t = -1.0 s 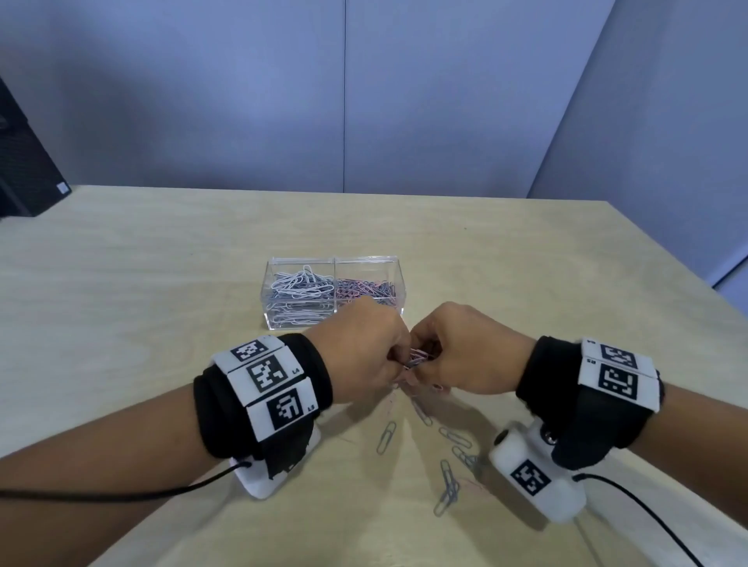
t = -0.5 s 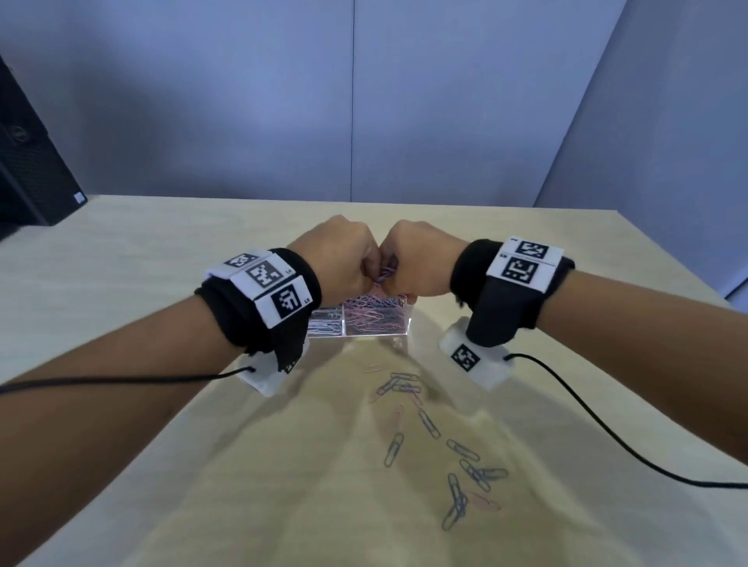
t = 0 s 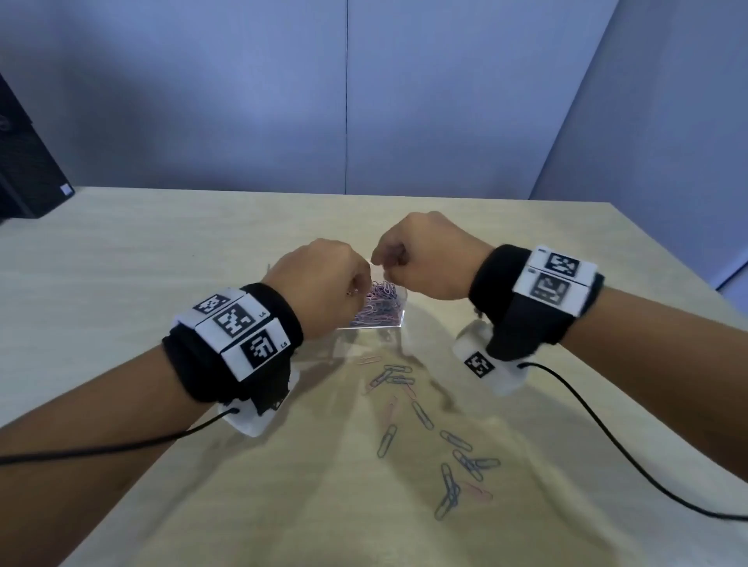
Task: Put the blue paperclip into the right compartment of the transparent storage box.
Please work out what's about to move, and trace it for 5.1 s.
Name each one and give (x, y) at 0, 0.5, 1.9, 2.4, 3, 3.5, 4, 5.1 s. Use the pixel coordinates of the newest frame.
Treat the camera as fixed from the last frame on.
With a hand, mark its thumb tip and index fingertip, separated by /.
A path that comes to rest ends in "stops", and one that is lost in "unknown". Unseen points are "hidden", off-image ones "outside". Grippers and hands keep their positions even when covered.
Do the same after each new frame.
bunch of mostly blue paperclips: hidden hidden (439, 454) (432, 434) (424, 411) (425, 411) hidden hidden
blue paperclip: hidden hidden hidden hidden (395, 463) (395, 463) hidden (394, 421)
left hand: (360, 295)/(369, 298) (395, 402)/(383, 399) (439, 461)/(414, 447) (399, 415)/(398, 422) (382, 282)/(380, 285) (370, 277)/(378, 274) (407, 455)/(365, 416) (365, 415)/(375, 419)
right hand: (394, 268)/(374, 264) (411, 387)/(396, 389) (448, 475)/(441, 455) (433, 429)/(449, 433) (439, 415)/(459, 427) (434, 409)/(452, 420) (417, 306)/(420, 315) (431, 424)/(445, 432)

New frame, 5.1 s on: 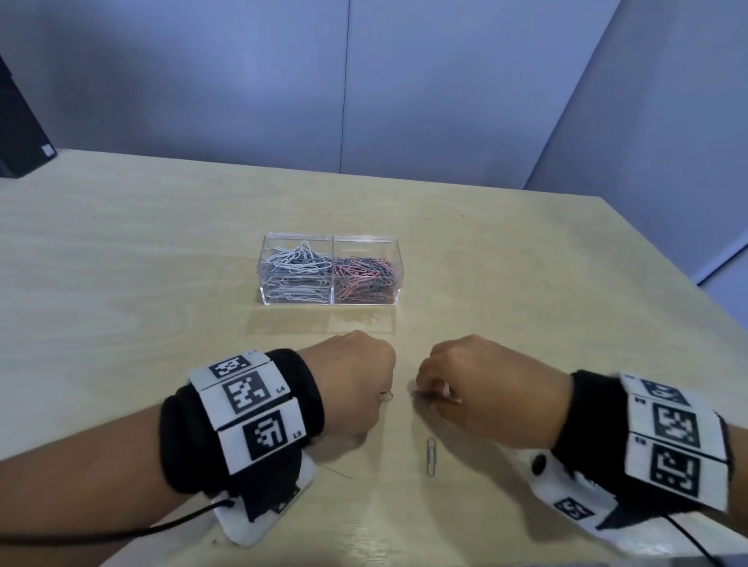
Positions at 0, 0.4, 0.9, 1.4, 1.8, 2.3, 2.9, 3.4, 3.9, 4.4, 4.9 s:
left hand: (358, 388)/(368, 393) (367, 390)/(362, 394) (365, 387)/(369, 390) (355, 261)/(366, 267) (419, 402)/(432, 399) (435, 451)/(429, 456) (379, 266)/(379, 276) (352, 260)/(341, 225) (300, 292)/(295, 224) (299, 273)/(295, 230) (267, 220)/(268, 198)
right hand: (423, 397)/(436, 406) (438, 392)/(426, 398) (425, 391)/(418, 399) (435, 355)/(411, 360) (407, 246)/(382, 255) (394, 262)/(379, 266) (399, 275)/(382, 280) (407, 240)/(410, 243) (395, 223)/(385, 228) (393, 269)/(385, 263) (392, 269)/(386, 262)

